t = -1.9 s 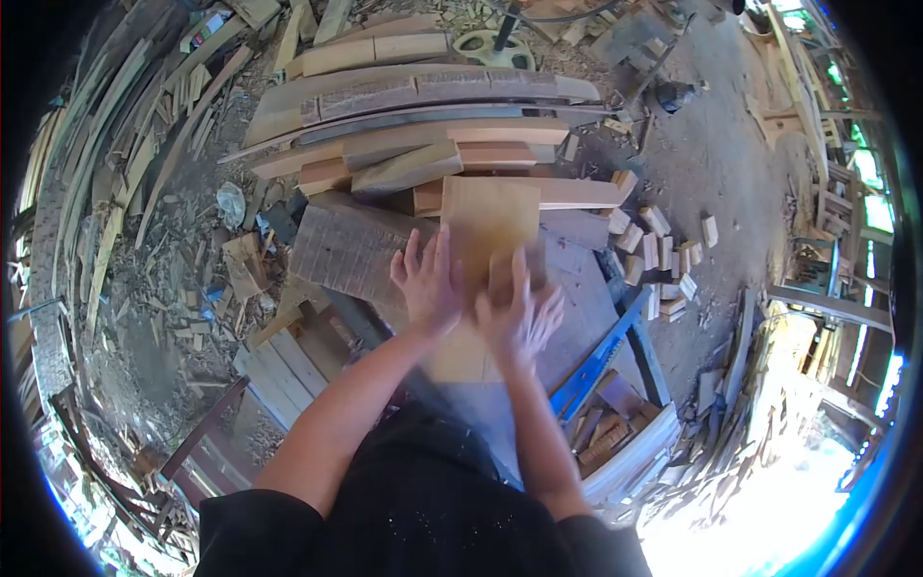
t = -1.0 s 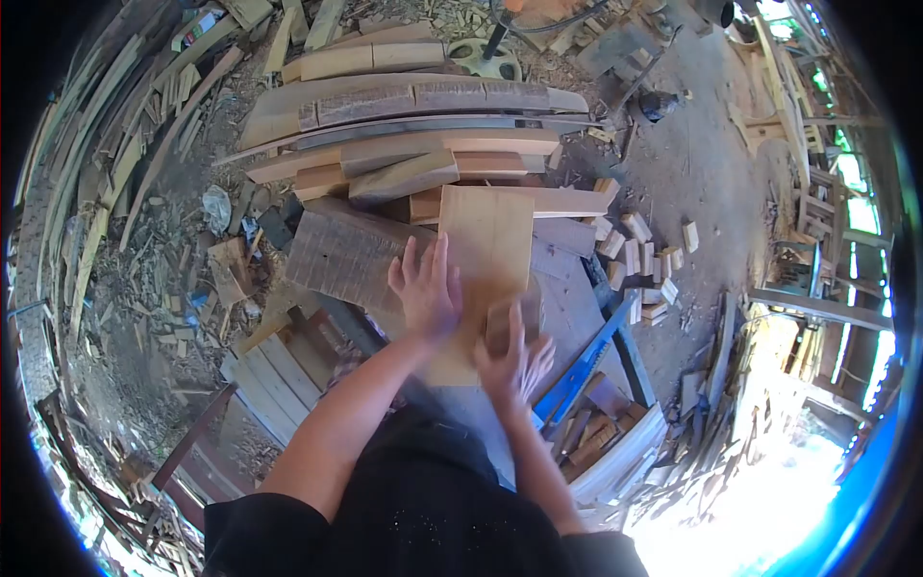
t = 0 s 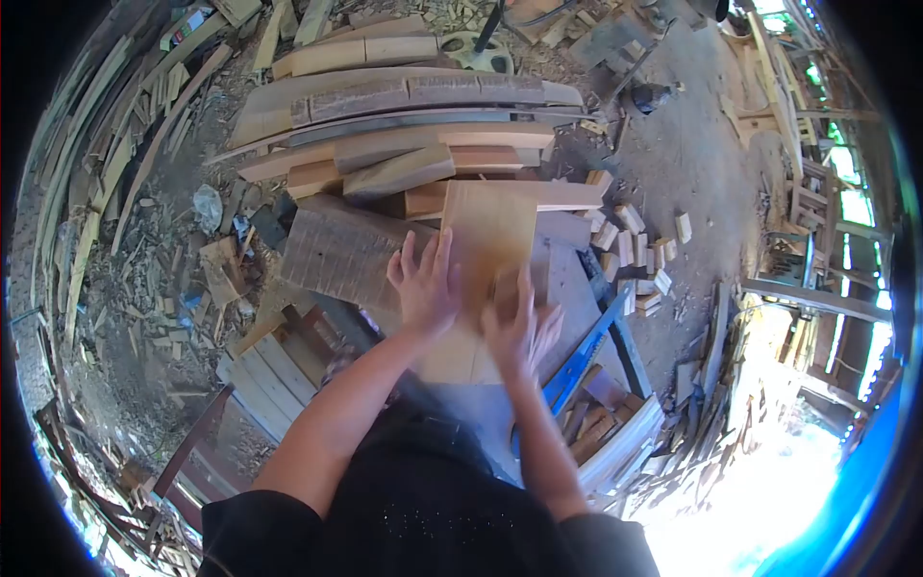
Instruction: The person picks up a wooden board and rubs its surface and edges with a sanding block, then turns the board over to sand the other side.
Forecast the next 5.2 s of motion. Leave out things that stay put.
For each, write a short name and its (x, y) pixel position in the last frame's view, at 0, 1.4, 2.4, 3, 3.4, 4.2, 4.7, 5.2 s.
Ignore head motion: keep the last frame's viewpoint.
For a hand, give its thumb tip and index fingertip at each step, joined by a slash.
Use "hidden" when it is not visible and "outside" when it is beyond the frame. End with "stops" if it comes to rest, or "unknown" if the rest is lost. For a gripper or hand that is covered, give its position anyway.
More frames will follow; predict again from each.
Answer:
brown sanding block: (519, 293) (530, 202) (532, 211) (542, 200) (528, 222) (560, 409) (557, 391) (526, 321)
left hand: (453, 270)/(446, 231) (455, 267)/(448, 229) (454, 268)/(448, 228) (455, 267)/(449, 229) (454, 269)/(447, 230) (496, 260)/(457, 207) (478, 229)/(443, 194) (477, 243)/(451, 202)
right hand: (489, 304)/(524, 264) (496, 238)/(535, 196) (496, 242)/(536, 202) (510, 236)/(548, 197) (497, 249)/(534, 208) (558, 404)/(579, 391) (553, 387)/(580, 368) (494, 340)/(542, 304)

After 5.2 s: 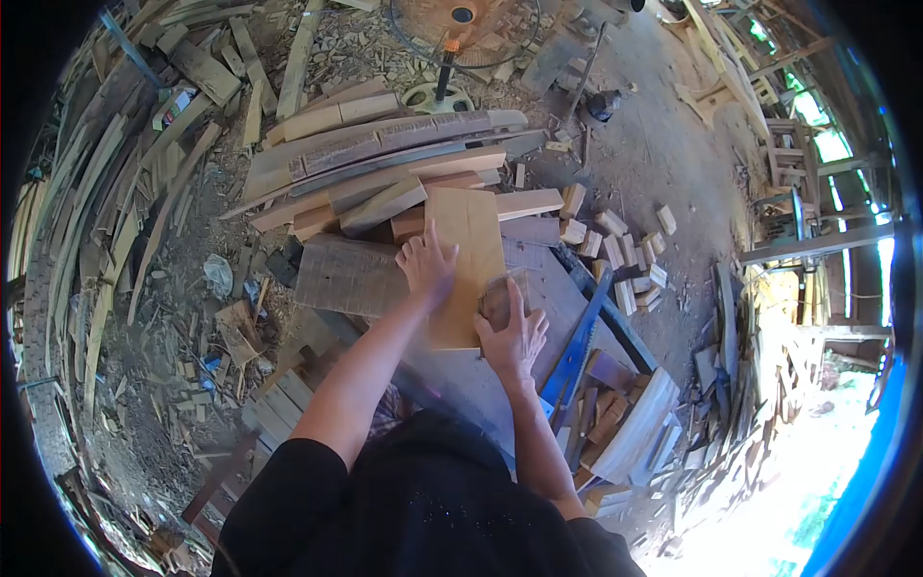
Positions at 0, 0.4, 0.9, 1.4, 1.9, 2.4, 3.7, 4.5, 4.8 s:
brown sanding block: (503, 300) (496, 295) (491, 311) (486, 280) (482, 239) (481, 227) (483, 231) (486, 268) (490, 312)
left hand: (454, 249)/(427, 220) (450, 274)/(434, 242) stops
right hand: (480, 322)/(514, 282) (470, 314)/(499, 273) (466, 324)/(490, 286) (462, 296)/(484, 256) (462, 266)/(482, 227) (463, 261)/(484, 221) (462, 260)/(483, 221) (464, 289)/(484, 253) (467, 315)/(488, 280)

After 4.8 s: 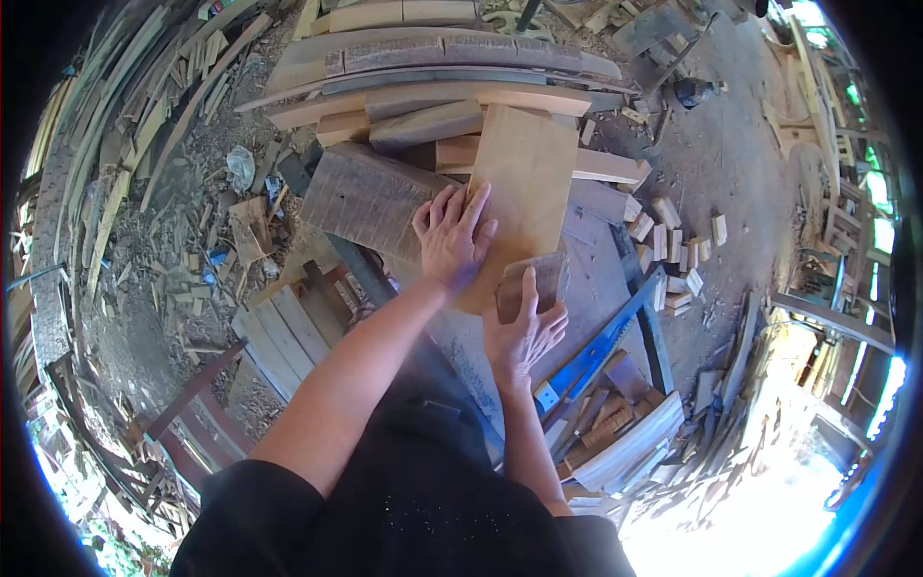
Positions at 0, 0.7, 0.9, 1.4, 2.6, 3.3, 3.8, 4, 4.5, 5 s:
light rectangular wooden board: (511, 208) (509, 210) (510, 206) (510, 206) (520, 222) (520, 220) (509, 244) (512, 241) (515, 234) (517, 232)
brown sanding block: (529, 287) (547, 176) (529, 288) (529, 268) (524, 346) (533, 372) (548, 378) (541, 337) (594, 155) (565, 243)
left hand: (491, 223)/(483, 183) (491, 224)/(483, 184) (490, 225)/(482, 185) (487, 222)/(482, 185) (477, 331)/(500, 299) (496, 311)/(528, 289) (483, 336)/(512, 308) (504, 278)/(513, 235) (509, 242)/(514, 200) (506, 239)/(513, 204)
right hand: (501, 282)/(538, 249) (510, 214)/(547, 177) (494, 295)/(529, 262) (497, 277)/(535, 242) (494, 350)/(540, 333) (518, 364)/(560, 349) (542, 372)/(582, 351) (511, 345)/(564, 324) (561, 173)/(598, 146) (527, 264)/(562, 226)

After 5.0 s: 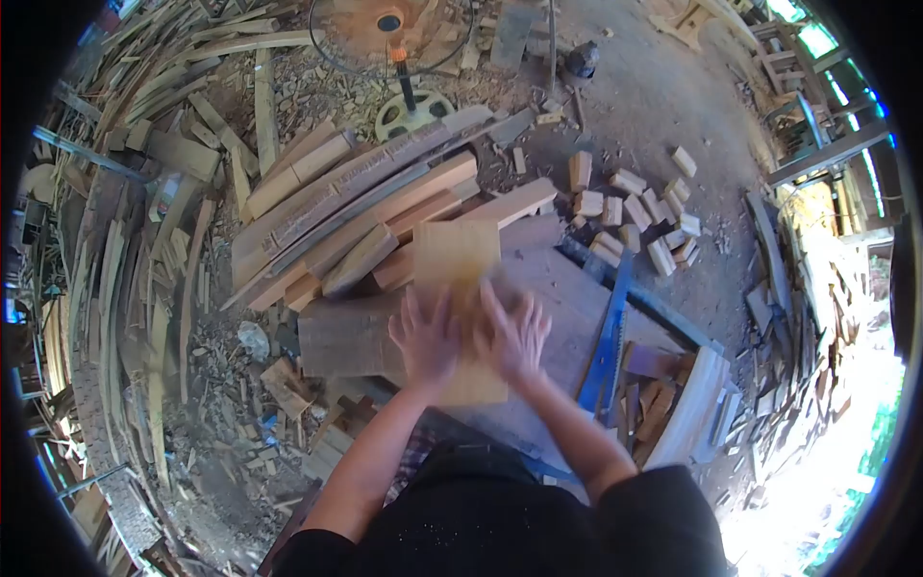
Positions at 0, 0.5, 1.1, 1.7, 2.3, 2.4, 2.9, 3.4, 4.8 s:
light rectangular wooden board: (460, 310) (461, 312) (460, 309) (457, 311) (457, 310) (451, 319) (446, 310) (447, 295) (443, 291)
brown sanding block: (499, 299) (505, 371) (506, 361) (501, 323) (517, 362) (517, 361) (531, 360) (485, 343) (454, 222)
left hand: (455, 320)/(445, 291) (451, 317)/(444, 288) (452, 318)/(444, 289) (452, 317)/(440, 288) (446, 312)/(414, 282) (456, 355)/(418, 321) (482, 382)/(447, 341) (427, 293)/(398, 267) (429, 296)/(408, 269)
right hand: (481, 331)/(486, 289) (490, 393)/(492, 358) (489, 382)/(493, 347) (486, 350)/(491, 310) (501, 393)/(520, 351) (499, 387)/(523, 345) (510, 376)/(539, 334) (466, 367)/(476, 319) (440, 251)/(445, 208)

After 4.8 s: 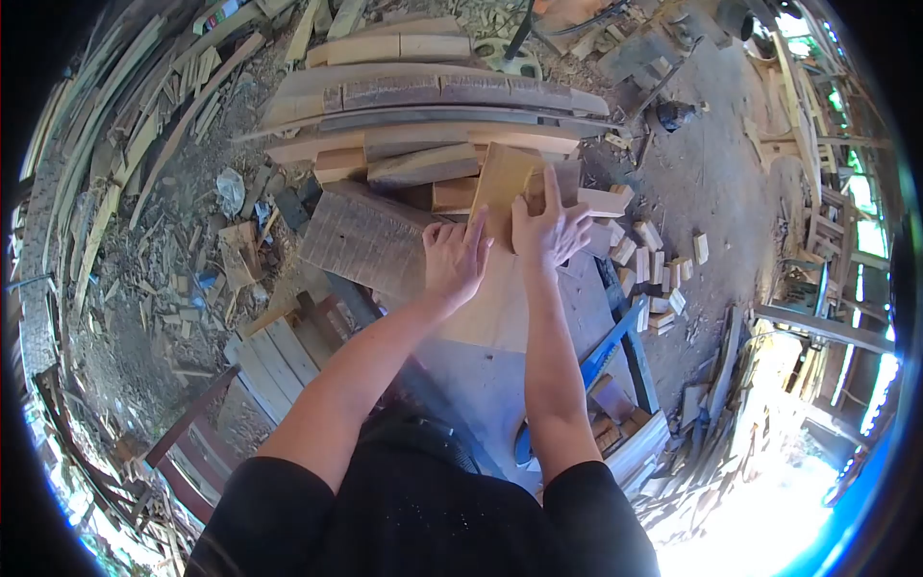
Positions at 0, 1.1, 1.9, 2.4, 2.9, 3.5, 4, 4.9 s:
brown sanding block: (552, 189) (536, 286) (539, 315) (534, 327) (533, 329) (542, 275) (544, 275) (535, 328)
right hand: (521, 206)/(552, 172) (506, 298)/(534, 264) (509, 316)/(538, 284) (508, 328)/(535, 297) (503, 331)/(532, 300) (511, 289)/(542, 255) (510, 290)/(544, 257) (507, 327)/(538, 297)

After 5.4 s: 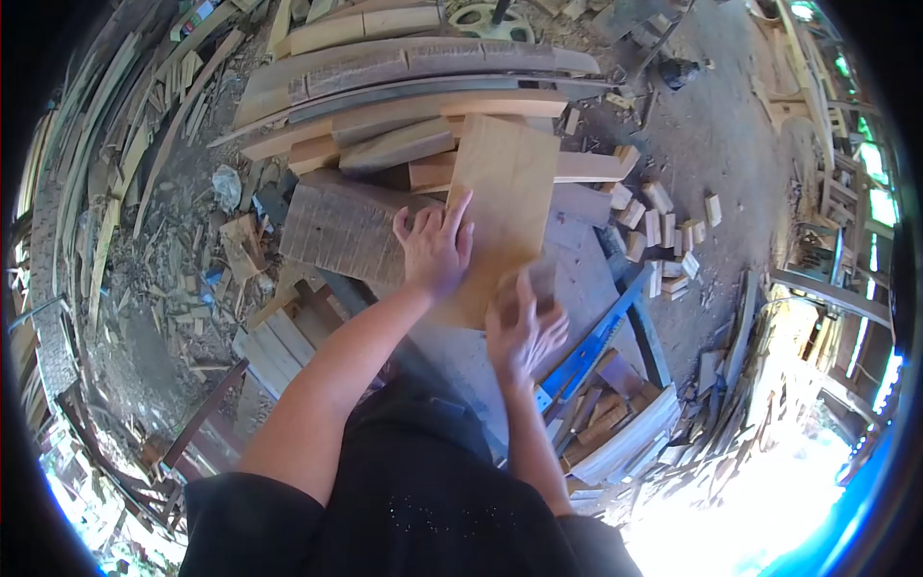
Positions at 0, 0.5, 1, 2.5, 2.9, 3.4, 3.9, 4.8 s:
brown sanding block: (525, 293) (531, 284) (532, 272) (544, 246) (529, 303) (526, 312) (518, 310) (526, 249)
right hand: (494, 301)/(523, 266) (499, 291)/(528, 258) (500, 285)/(529, 250) (511, 259)/(542, 227) (500, 301)/(531, 270) (499, 305)/(527, 279) (488, 313)/(518, 284) (492, 265)/(523, 232)

